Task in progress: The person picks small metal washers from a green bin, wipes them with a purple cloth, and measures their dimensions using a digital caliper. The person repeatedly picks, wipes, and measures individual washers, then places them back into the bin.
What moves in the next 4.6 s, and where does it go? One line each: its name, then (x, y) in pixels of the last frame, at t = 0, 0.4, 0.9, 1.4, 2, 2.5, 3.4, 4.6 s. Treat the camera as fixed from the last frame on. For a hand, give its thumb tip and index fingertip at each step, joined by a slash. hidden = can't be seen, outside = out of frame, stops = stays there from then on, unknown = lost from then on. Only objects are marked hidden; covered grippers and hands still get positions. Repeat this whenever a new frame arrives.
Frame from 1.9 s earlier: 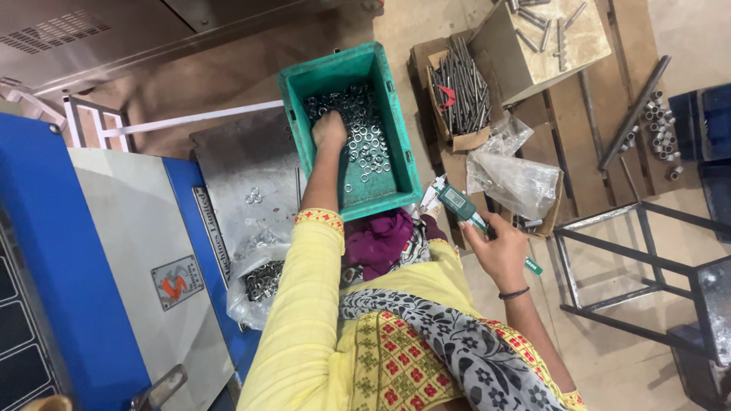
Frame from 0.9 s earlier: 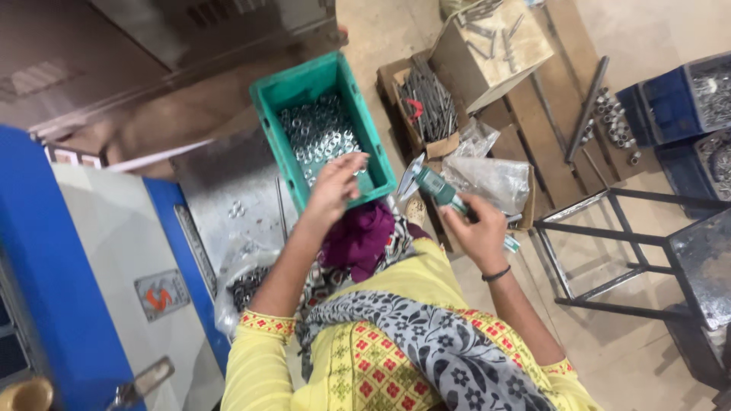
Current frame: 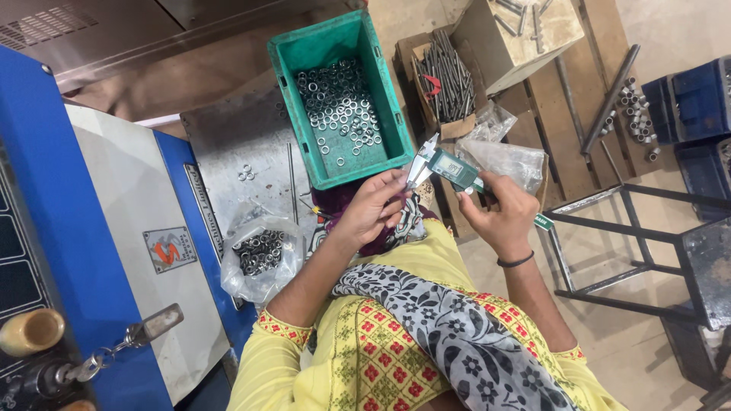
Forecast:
left hand: (401, 178)/(408, 181) (402, 181)/(409, 181) (397, 178)/(405, 178) (397, 178)/(407, 178) (397, 180)/(406, 178) (397, 179)/(405, 178) (403, 192)/(405, 169) (405, 199)/(407, 179)

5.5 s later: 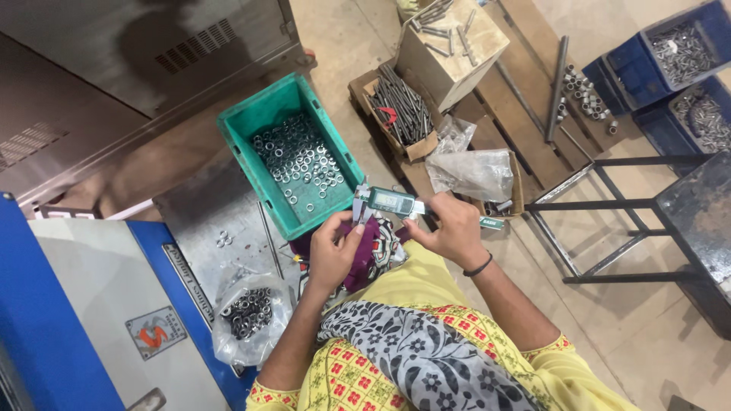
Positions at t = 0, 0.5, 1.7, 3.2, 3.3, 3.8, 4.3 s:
green digital caliper: (404, 205) (417, 194) (402, 206) (403, 215) (403, 216) (417, 215) (413, 222)
small metal washer: (358, 223) (310, 185) (352, 203) (359, 213) (359, 213) (364, 217) (374, 237)
left hand: (360, 227)/(358, 220) (316, 187)/(304, 179) (345, 197)/(355, 194) (357, 216)/(362, 224) (357, 216)/(363, 226) (359, 217)/(358, 244) (373, 228)/(394, 240)
right hand: (407, 222)/(422, 206) (418, 210)/(432, 196) (405, 223)/(418, 208) (397, 232)/(416, 218) (396, 233)/(415, 218) (411, 228)/(429, 216) (408, 237)/(426, 228)

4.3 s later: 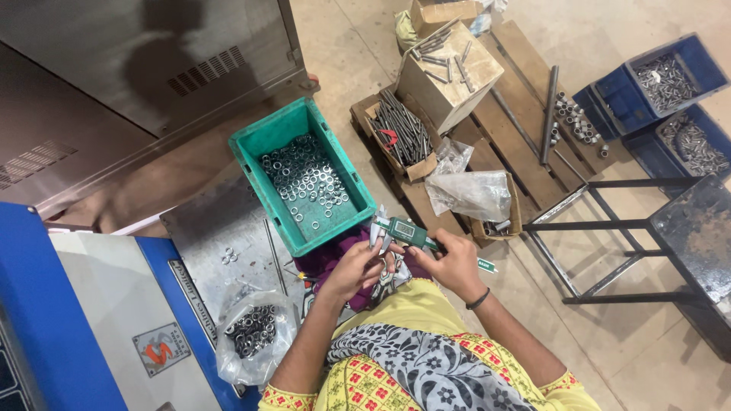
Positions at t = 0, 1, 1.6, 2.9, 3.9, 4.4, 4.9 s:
green digital caliper: (416, 236) (394, 223) (386, 197) (428, 172) (521, 275) (591, 309) (594, 320)
small metal washer: (378, 251) (359, 245) (308, 249) (373, 195) (494, 273) (574, 315) (590, 330)
left hand: (377, 242)/(397, 253) (357, 244)/(367, 254) (292, 234)/(298, 229) (365, 187)/(370, 183) (504, 245)/(513, 276) (574, 291)/(585, 324) (595, 317)/(590, 339)
right hand: (411, 250)/(429, 242) (397, 238)/(410, 228) (396, 184)/(402, 213) (417, 181)/(422, 189) (513, 276)/(528, 281) (586, 316)/(599, 316) (586, 328)/(590, 325)

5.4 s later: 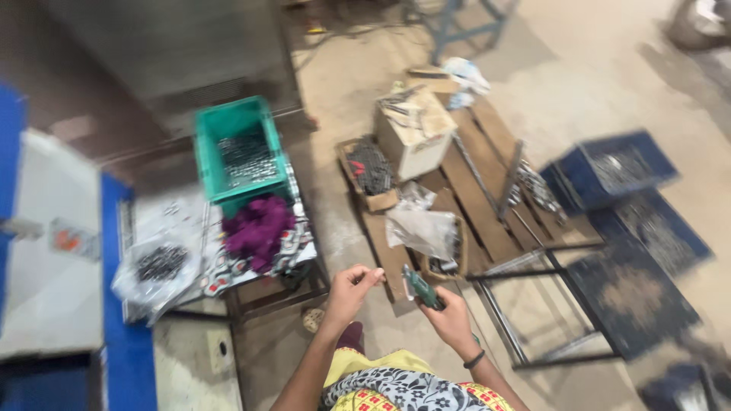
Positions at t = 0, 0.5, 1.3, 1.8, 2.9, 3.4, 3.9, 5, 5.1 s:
green digital caliper: (425, 292) (310, 283) (225, 229) (279, 220) (489, 296) (398, 247) (296, 217) (279, 186) (279, 187)
small metal washer: (378, 277) (265, 281) (200, 248) (249, 226) (464, 268) hidden hidden hidden hidden
left hand: (378, 271)/(378, 280) (262, 278)/(273, 286) (203, 256)/(191, 246) (246, 229)/(256, 220) (459, 269)/(468, 263) (341, 250)/(345, 243) (162, 247)/(120, 241) (4, 198)/(43, 197) (3, 193)/(39, 193)
right hand: (419, 305)/(426, 304) (313, 297)/(320, 292) (235, 247)/(233, 249) (283, 238)/(290, 238) (484, 316)/(485, 315) (405, 267)/(406, 265) (309, 234)/(308, 230) (295, 199)/(301, 199) (293, 199)/(300, 199)

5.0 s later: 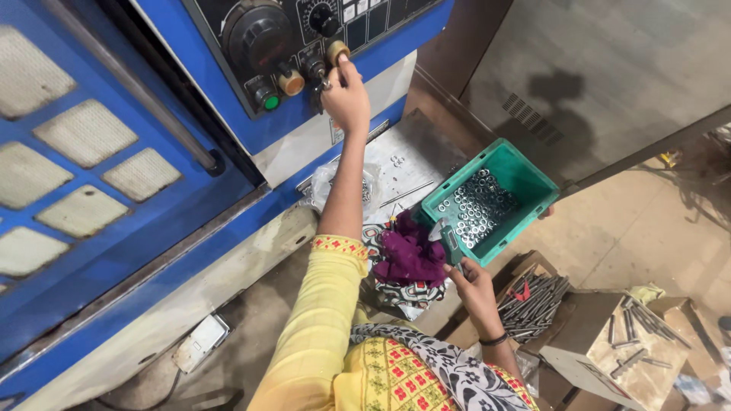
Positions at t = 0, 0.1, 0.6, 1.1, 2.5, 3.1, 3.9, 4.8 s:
green digital caliper: (452, 245) (452, 246) (464, 260) (479, 277) outside outside outside outside
small metal washer: hidden hidden hidden (454, 258) outside outside outside outside
left hand: (344, 56)/(356, 74) (346, 53)/(358, 69) (395, 105)/(403, 111) (455, 253)/(467, 251) outside outside outside outside
right hand: (446, 267)/(449, 272) (446, 267)/(448, 271) (460, 279)/(459, 281) (469, 295)/(471, 293) outside outside outside outside

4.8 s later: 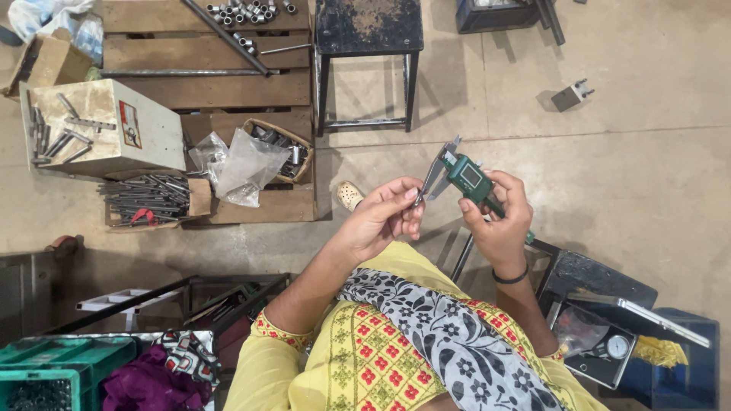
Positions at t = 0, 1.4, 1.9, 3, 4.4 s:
green digital caliper: (475, 184) (465, 179) (451, 179) (413, 151) (418, 106)
small metal washer: (418, 199) (404, 192) (396, 195) (361, 176) (381, 147)
left hand: (410, 191)/(422, 192) (387, 177)/(405, 176) (356, 160)/(393, 154) (292, 124)/(371, 114) (381, 144)/(386, 140)
right hand: (462, 198)/(487, 174) (462, 200)/(483, 165) (453, 200)/(469, 164) (422, 176)/(430, 134) (428, 122)/(418, 84)

